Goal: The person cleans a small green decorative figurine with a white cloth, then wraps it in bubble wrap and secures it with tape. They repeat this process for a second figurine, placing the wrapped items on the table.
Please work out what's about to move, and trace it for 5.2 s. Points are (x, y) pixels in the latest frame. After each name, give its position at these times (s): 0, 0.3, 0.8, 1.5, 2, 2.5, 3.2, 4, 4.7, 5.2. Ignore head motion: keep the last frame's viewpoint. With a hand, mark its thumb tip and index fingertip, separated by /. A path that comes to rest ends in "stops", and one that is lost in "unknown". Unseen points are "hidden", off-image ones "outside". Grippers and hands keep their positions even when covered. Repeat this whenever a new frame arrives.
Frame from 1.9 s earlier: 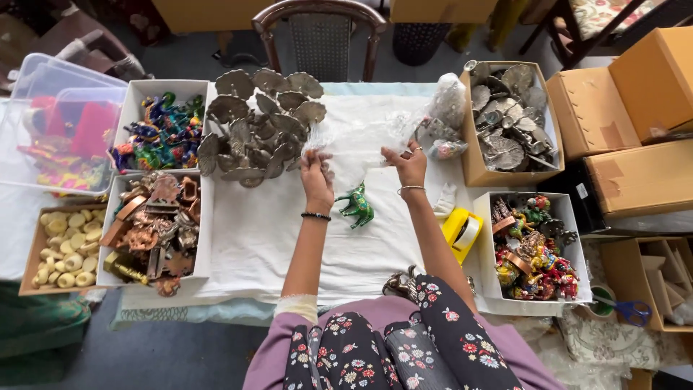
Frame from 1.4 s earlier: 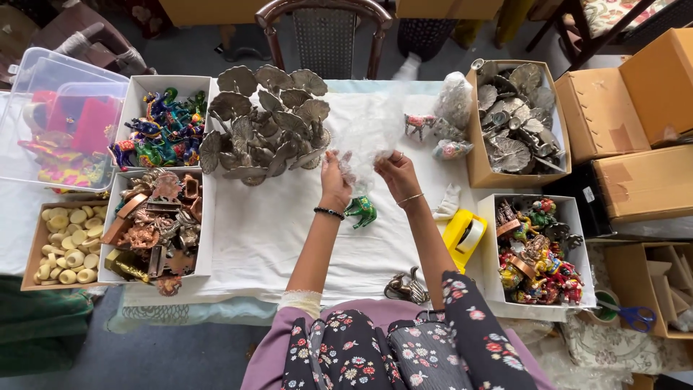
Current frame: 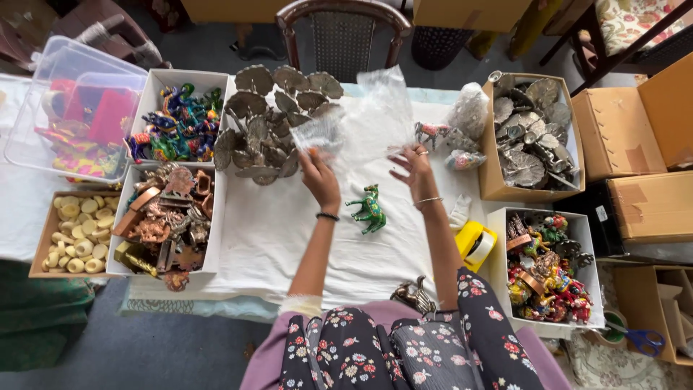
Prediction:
green horse figurine: (370, 210) (370, 210) (370, 210) (370, 210) (370, 210) (421, 215) (381, 216) (385, 225) stops
clear bubble wrap sheet: (363, 117) (359, 165) (348, 219) (330, 215) (314, 240) (356, 231) (383, 235) (390, 220) (387, 210) (383, 201)
left hand: (314, 150)/(315, 149) (313, 187)/(318, 184) (307, 243)/(310, 240) (278, 218)/(280, 224) (305, 227)/(294, 214) (372, 222)/(363, 215) (344, 215)/(354, 215) (373, 203)/(364, 208) (360, 184)/(357, 190) (355, 172)/(352, 179)
right hand: (400, 151)/(402, 152) (411, 142)/(412, 143) (391, 216)/(394, 212) (378, 184)/(382, 184) (388, 213)/(395, 209) (422, 220)/(422, 221) (392, 213)/(393, 202) (402, 195)/(399, 184) (409, 185)/(413, 187) (407, 175)/(411, 179)

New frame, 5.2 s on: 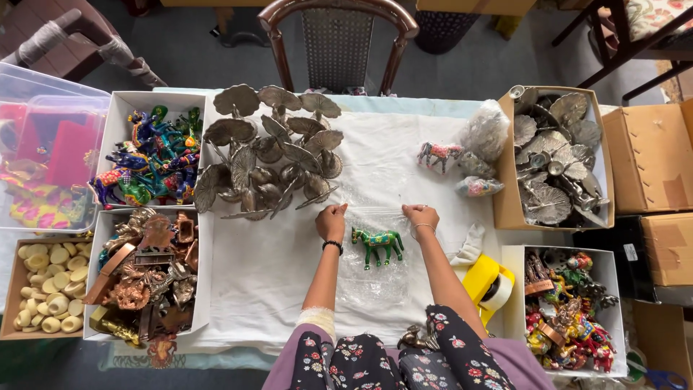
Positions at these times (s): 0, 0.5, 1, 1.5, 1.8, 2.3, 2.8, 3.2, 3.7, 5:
green horse figurine: (378, 242) (367, 244) (362, 242) (371, 244) (371, 244) (371, 244) (373, 243) (373, 242) (374, 238) (372, 246)
clear bubble wrap sheet: (375, 238) (370, 245) (369, 244) (370, 248) (368, 244) (365, 234) (370, 230) (370, 224) (372, 221) (375, 240)
left hand: (344, 206)/(341, 212) (347, 237)/(339, 235) (345, 240)/(337, 231) (321, 282)/(345, 277) (335, 286)/(340, 282) (321, 233)/(339, 238) (373, 252)/(360, 228) (353, 231)/(352, 230) (376, 255)/(375, 239) (374, 237)/(334, 209)
right hand: (402, 206)/(407, 210) (375, 258)/(369, 238) (372, 252)/(365, 237) (419, 284)/(401, 281) (408, 285)/(399, 283) (403, 234)/(398, 238) (392, 238)/(395, 238) (390, 233)/(398, 236) (398, 232)/(402, 230) (380, 234)/(377, 227)

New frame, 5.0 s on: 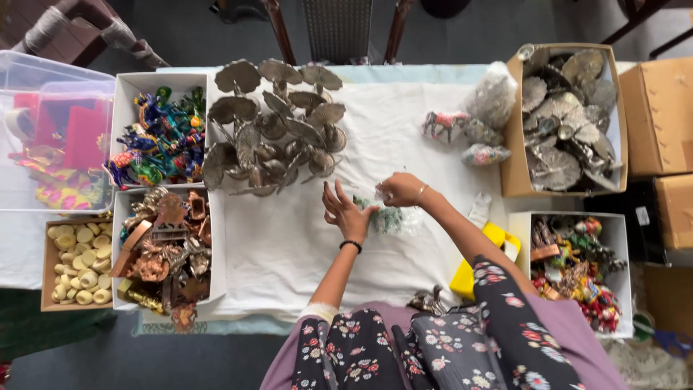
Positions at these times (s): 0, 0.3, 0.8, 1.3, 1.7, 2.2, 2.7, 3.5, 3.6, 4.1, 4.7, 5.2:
green horse figurine: (378, 214) (387, 220) (366, 224) (371, 223) (374, 224) (373, 223) (368, 231) (370, 233) (372, 231) (371, 224) (387, 220) (388, 216)
clear bubble wrap sheet: (381, 208) (391, 221) (368, 225) (376, 225) (376, 227) (376, 225) (371, 227) (373, 229) (376, 230) (376, 224) (389, 218) (391, 215)
left hand: (379, 205)/(338, 179) (356, 202)/(367, 184) (322, 268)/(325, 266) (373, 232)/(356, 226) (368, 242)/(338, 228) (361, 244)/(364, 232) (347, 238)/(350, 232) (377, 252)/(382, 243) (386, 254)/(387, 230) (380, 258)/(385, 233) (389, 237)/(396, 232) (390, 235)/(408, 226)
right hand: (386, 202)/(383, 195) (386, 244)/(384, 244) (381, 244)/(382, 248) (392, 251)/(389, 248) (399, 231)/(413, 216) (408, 228)/(407, 226) (405, 223)/(403, 223) (407, 241)/(403, 240) (407, 245)/(404, 245) (488, 297)/(496, 291) (494, 293)/(492, 291) (483, 294)/(478, 294)

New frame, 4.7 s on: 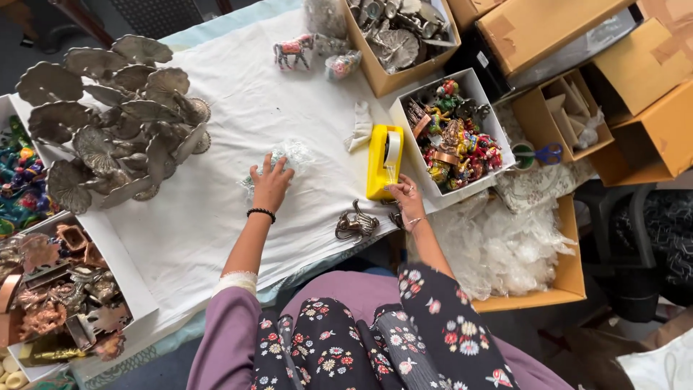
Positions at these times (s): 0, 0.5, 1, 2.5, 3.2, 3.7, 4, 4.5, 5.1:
green horse figurine: (277, 168) (276, 164) (278, 164) (283, 166) (277, 168) (282, 185) (283, 173) stops
clear bubble wrap sheet: (279, 166) (280, 162) (281, 161) (285, 163) (279, 166) (282, 185) (286, 176) (277, 173) (280, 172)
left hand: (287, 183)/(290, 175) (288, 181)/(300, 165) (284, 210)/(299, 165) (288, 183)/(295, 168) (300, 190)/(286, 167) (258, 208)/(257, 199) (281, 219)/(273, 211) (302, 208)/(291, 195) (295, 209)/(290, 203)
right hand: (393, 185)/(392, 184) (388, 192)/(386, 195) (397, 202)/(401, 202) (319, 173)/(292, 185) (342, 179)/(336, 174) (300, 201)/(302, 193) (324, 194)/(308, 172) (300, 190)/(297, 189) (305, 199)/(296, 197)

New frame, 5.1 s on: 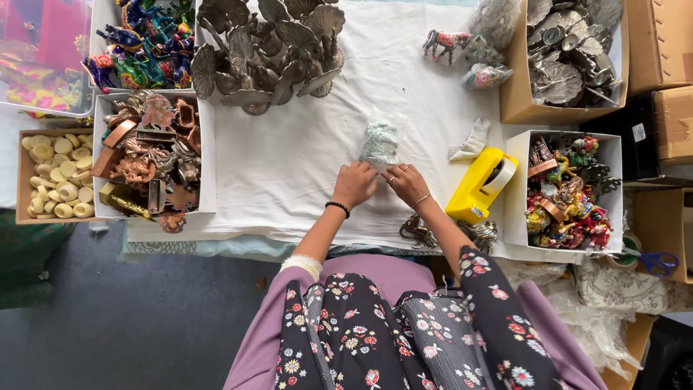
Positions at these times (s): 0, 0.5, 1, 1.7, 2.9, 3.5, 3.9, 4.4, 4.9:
green horse figurine: (379, 145) (383, 149) (386, 149) (393, 145) (387, 139) (387, 137) (383, 142) (381, 138) (382, 135)
clear bubble wrap sheet: (380, 143) (385, 147) (389, 147) (395, 144) (389, 138) (388, 135) (384, 140) (382, 136) (382, 131)
left hand: (375, 183)/(373, 175) (379, 180)/(378, 179) (384, 180)/(384, 172) (386, 174)/(384, 172) (386, 166)/(383, 167) (385, 166)/(383, 164) (382, 166)/(380, 151) (374, 164)/(382, 147) (378, 160)/(380, 144)
right hand: (389, 178)/(383, 172) (387, 173)/(386, 167) (389, 171)/(390, 171) (501, 214)/(505, 210) (464, 221)/(465, 222) (476, 220)/(482, 220) (387, 171)/(391, 166) (388, 156)/(397, 131) (384, 149)/(399, 123)

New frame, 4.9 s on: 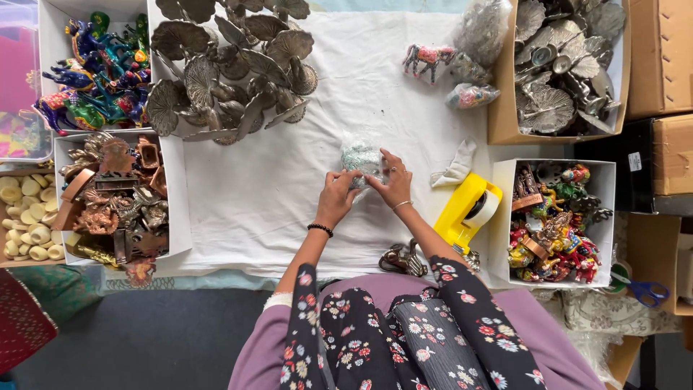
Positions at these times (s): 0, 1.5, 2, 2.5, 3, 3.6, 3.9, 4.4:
green horse figurine: (363, 163) (357, 204) (355, 201) (357, 192) (365, 198) stops
clear bubble wrap sheet: (363, 159) (357, 204) (355, 198) (356, 190) (365, 197) stops
left hand: (359, 191)/(359, 174) (351, 199)/(346, 189) (350, 183)/(350, 184) (359, 197)/(350, 172) (360, 200)/(362, 178) (360, 199)/(359, 184) stops
right hand: (365, 177)/(382, 149) (375, 196)/(377, 185) (363, 183)/(363, 180) (362, 177)/(362, 176) (366, 187)/(367, 186) (368, 187)/(370, 186) (369, 186)/(369, 184) (368, 199)/(364, 184)

